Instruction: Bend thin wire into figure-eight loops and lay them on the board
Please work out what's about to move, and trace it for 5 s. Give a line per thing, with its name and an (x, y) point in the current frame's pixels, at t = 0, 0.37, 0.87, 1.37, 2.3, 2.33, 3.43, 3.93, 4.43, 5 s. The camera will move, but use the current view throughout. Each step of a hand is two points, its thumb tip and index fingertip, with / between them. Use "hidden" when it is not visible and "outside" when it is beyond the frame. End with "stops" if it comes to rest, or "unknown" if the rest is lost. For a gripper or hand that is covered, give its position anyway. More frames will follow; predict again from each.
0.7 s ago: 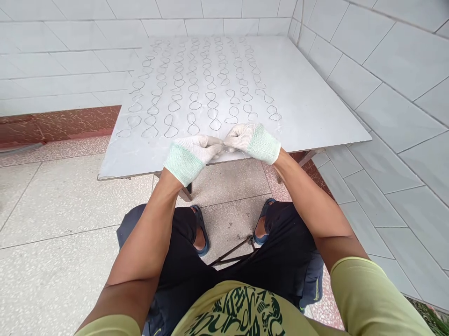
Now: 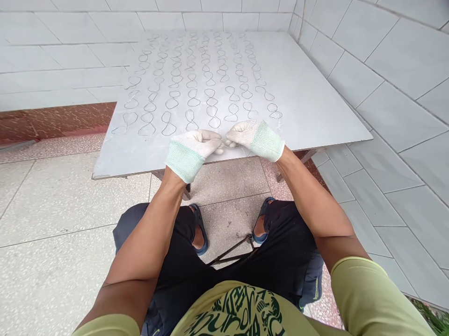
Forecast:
thin metal wire: (223, 138) (226, 135) (226, 141) (206, 128) (214, 130) (214, 130) (217, 128) (219, 125) (216, 125) (212, 123)
right hand: (224, 136)/(227, 146) (227, 130)/(229, 142) (227, 130)/(232, 144) (223, 132)/(218, 140) unknown

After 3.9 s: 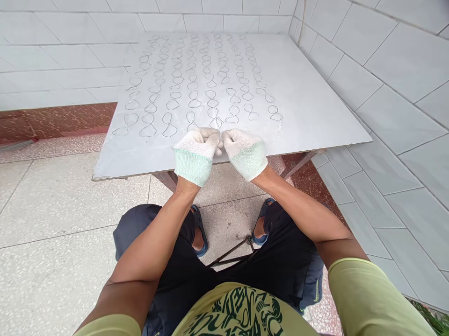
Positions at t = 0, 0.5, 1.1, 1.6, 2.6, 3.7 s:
thin metal wire: (220, 127) (217, 126) (213, 125) (213, 127) (211, 126) (209, 122)
right hand: (227, 134)/(223, 147) (226, 136)/(221, 149) (218, 134)/(223, 150) (216, 136)/(216, 150) (212, 144)/(213, 155) (217, 139)/(221, 151)

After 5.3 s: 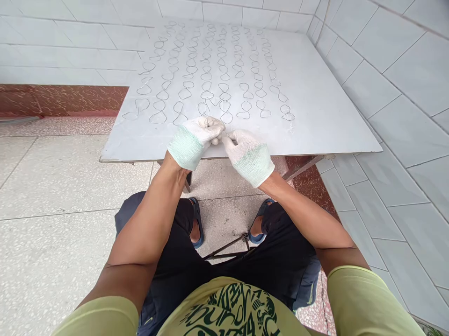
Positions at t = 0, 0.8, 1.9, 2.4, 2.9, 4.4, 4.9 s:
thin metal wire: (216, 112) (213, 110) (207, 109) (212, 114) (222, 121) (222, 114) (221, 118)
left hand: (233, 125)/(217, 137) (226, 118)/(209, 131) (225, 117)/(209, 133) (229, 122)/(209, 139) (229, 137)/(214, 146) (229, 115)/(217, 135) (232, 118)/(213, 140)
right hand: (224, 137)/(228, 150) (235, 136)/(231, 149) (229, 139)/(224, 143) (235, 141)/(229, 146) (216, 133)/(230, 147) (230, 140)/(229, 150) (239, 146)/(234, 153)

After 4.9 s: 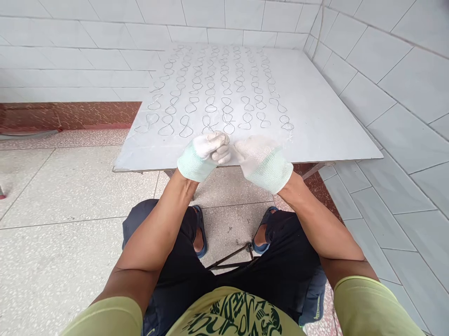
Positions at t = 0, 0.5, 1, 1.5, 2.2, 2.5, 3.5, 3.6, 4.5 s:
thin metal wire: (224, 130) (234, 138) (237, 132) (234, 139) (234, 138) (234, 137) (231, 133) stops
left hand: (235, 130)/(217, 150) (243, 142)/(227, 157) (244, 136)/(236, 151) (233, 150)/(230, 161) (231, 145)/(227, 157) (229, 147)/(228, 156) (229, 147)/(227, 154) (229, 147)/(228, 153) (227, 142)/(223, 150)
right hand: (241, 155)/(236, 162) (253, 146)/(244, 150) (240, 144)/(242, 152) (233, 150)/(238, 158) unknown

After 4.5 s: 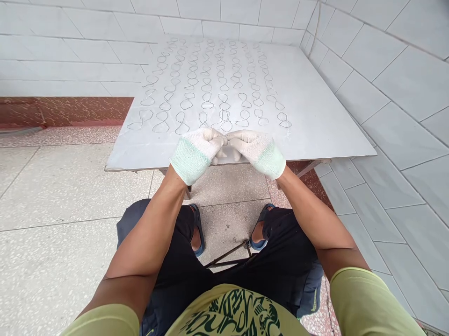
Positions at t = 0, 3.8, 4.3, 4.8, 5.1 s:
left hand: (225, 140)/(220, 148) (233, 144)/(224, 159) (238, 134)/(227, 149) unknown
right hand: (229, 138)/(220, 146) (235, 142)/(236, 156) (232, 140)/(230, 149) (233, 145)/(228, 149) (228, 138)/(220, 146)

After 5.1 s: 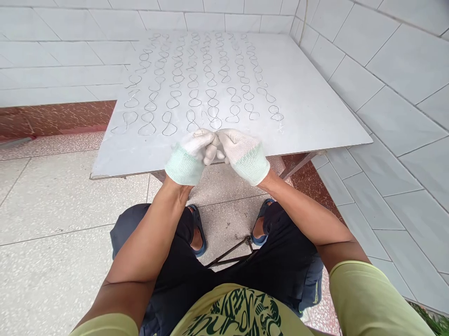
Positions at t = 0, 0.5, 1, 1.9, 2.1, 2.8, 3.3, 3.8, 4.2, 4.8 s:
thin metal wire: (208, 124) (204, 123) (198, 123) (200, 124) (201, 125) (202, 120) (199, 120) (200, 126) (205, 138) (202, 135)
left hand: (225, 133)/(210, 152) (220, 136)/(206, 155) (212, 132)/(208, 144) (213, 131)/(207, 145) (215, 125)/(209, 145) (221, 123)/(214, 138) (213, 125)/(208, 137) (218, 134)/(209, 152) (223, 147)/(210, 161) (224, 138)/(210, 155)

